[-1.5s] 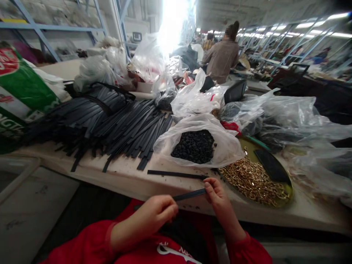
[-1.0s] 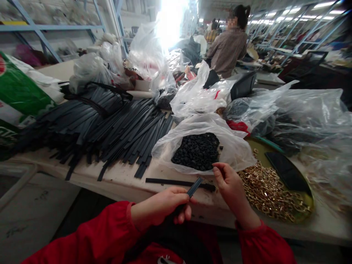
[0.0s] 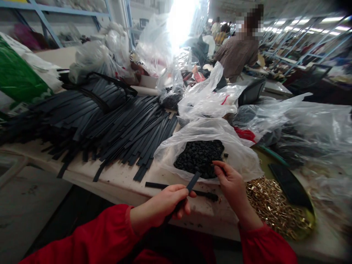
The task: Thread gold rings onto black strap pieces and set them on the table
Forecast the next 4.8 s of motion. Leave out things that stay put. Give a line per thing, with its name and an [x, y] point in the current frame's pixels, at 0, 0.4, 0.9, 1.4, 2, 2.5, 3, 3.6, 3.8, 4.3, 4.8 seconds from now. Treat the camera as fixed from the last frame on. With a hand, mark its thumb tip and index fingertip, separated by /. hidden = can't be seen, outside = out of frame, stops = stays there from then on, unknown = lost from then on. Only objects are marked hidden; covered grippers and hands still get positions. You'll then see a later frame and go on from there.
black strap piece: [190, 187] [195, 188] [196, 195] [203, 199] [194, 200] [194, 213] [198, 216] [204, 210] [205, 201] [190, 208] [188, 207]
small gold ring: hidden hidden hidden hidden hidden hidden hidden hidden [234, 194] [216, 206] [194, 220]
small black keeper loop: [213, 164] [212, 183] [206, 195] [206, 197] [200, 201] hidden hidden hidden hidden hidden hidden
left hand: [191, 191]/[196, 196] [192, 196]/[197, 204] [193, 199]/[193, 204] [202, 201]/[205, 205] [193, 204]/[191, 205] [192, 216]/[192, 223] [196, 219]/[196, 215] [200, 212]/[196, 222] [206, 208]/[202, 215] [196, 215]/[194, 216] [189, 215]/[188, 221]
right hand: [216, 167]/[212, 163] [214, 185]/[211, 177] [211, 195]/[206, 185] [207, 199]/[206, 184] [205, 205]/[202, 193] [197, 217]/[193, 207] [207, 218]/[204, 208] [252, 186]/[247, 187] [239, 197]/[231, 196] [198, 214]/[194, 216] [194, 222]/[194, 218]

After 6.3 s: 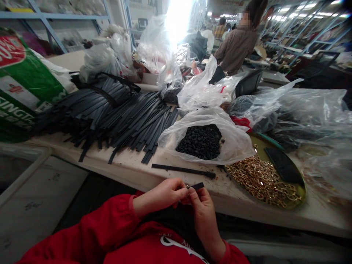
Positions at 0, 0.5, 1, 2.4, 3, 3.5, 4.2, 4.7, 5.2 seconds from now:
black strap piece: [193, 188] [190, 193] [189, 176] [188, 173] [192, 150] [190, 156] [183, 169] [190, 169] [189, 182]
small black keeper loop: hidden hidden hidden hidden hidden hidden [190, 173] [196, 170] [192, 181]
left hand: [190, 191]/[186, 197] [187, 193]/[183, 198] [186, 177]/[190, 178] [190, 174]/[191, 177] [193, 154]/[191, 158] [194, 159]/[191, 164] [188, 173]/[187, 174] [188, 170]/[186, 176] [189, 183]/[189, 192]
right hand: [191, 188]/[190, 191] [187, 193]/[191, 195] [201, 162]/[199, 166] [194, 171]/[195, 172] [195, 152]/[196, 156] [198, 158]/[194, 158] [194, 178]/[194, 178] [198, 173]/[197, 171] [194, 181]/[192, 178]

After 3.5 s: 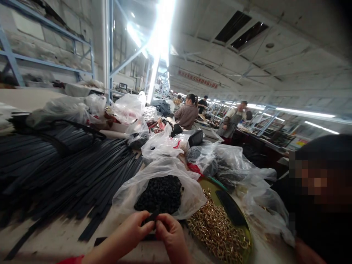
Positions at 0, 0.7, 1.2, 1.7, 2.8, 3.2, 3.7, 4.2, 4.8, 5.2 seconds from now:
black strap piece: [151, 218] [141, 239] [149, 237] [146, 261] outside outside outside outside outside outside
small black keeper loop: hidden [148, 245] [156, 238] [150, 257] hidden hidden outside outside outside outside
left hand: [155, 222]/[152, 228] [146, 246]/[145, 247] [146, 240]/[144, 251] [146, 263]/outside outside outside outside outside outside outside
right hand: [158, 220]/[154, 220] [150, 254]/[153, 252] [157, 242]/[157, 238] [152, 258]/[152, 252] outside outside outside outside outside outside

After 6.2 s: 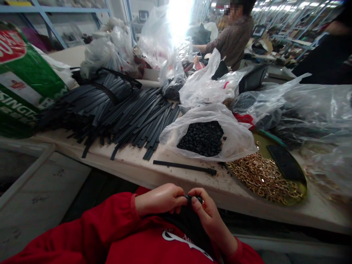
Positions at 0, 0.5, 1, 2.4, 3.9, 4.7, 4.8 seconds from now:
black strap piece: [188, 199] [192, 193] [189, 163] [184, 159] stops
left hand: [187, 200]/[181, 210] [192, 194]/[188, 203] [177, 151]/[177, 152] [191, 171]/[193, 174] [192, 175]/[200, 176] [190, 179]/[196, 180] [192, 179]/[196, 180]
right hand: [193, 199]/[189, 197] [195, 194]/[189, 189] [204, 168]/[207, 161] [205, 155]/[202, 161] [207, 167]/[206, 163] stops

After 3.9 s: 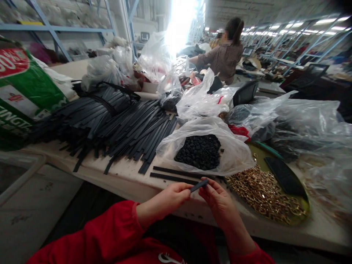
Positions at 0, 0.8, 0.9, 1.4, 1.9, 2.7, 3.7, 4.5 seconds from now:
black strap piece: [195, 188] [192, 188] [193, 189] [194, 189] [192, 201] [201, 195] [195, 206] [195, 201]
small gold ring: hidden hidden hidden hidden hidden hidden [198, 203] [191, 199]
small black keeper loop: [206, 183] [203, 183] [203, 183] [204, 184] [195, 200] hidden hidden hidden
left hand: [190, 193]/[199, 193] [189, 197]/[194, 198] [190, 197]/[195, 197] [189, 193]/[194, 199] [192, 203]/[190, 211] [199, 195]/[193, 204] [197, 209]/[196, 220] [196, 204]/[191, 207]
right hand: [206, 184]/[204, 179] [205, 181]/[205, 181] [205, 181]/[205, 181] [206, 184]/[204, 178] [197, 202]/[195, 196] [241, 180]/[239, 179] [202, 206]/[198, 199] [202, 197]/[196, 203]

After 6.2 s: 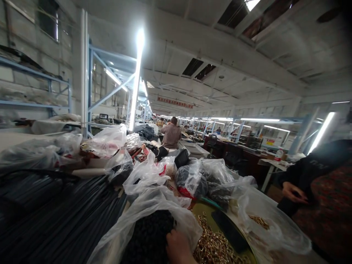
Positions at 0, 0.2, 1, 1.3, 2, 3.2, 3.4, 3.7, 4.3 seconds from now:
right hand: [172, 247]/[167, 244] [172, 244]/[166, 244] outside outside outside outside outside outside outside

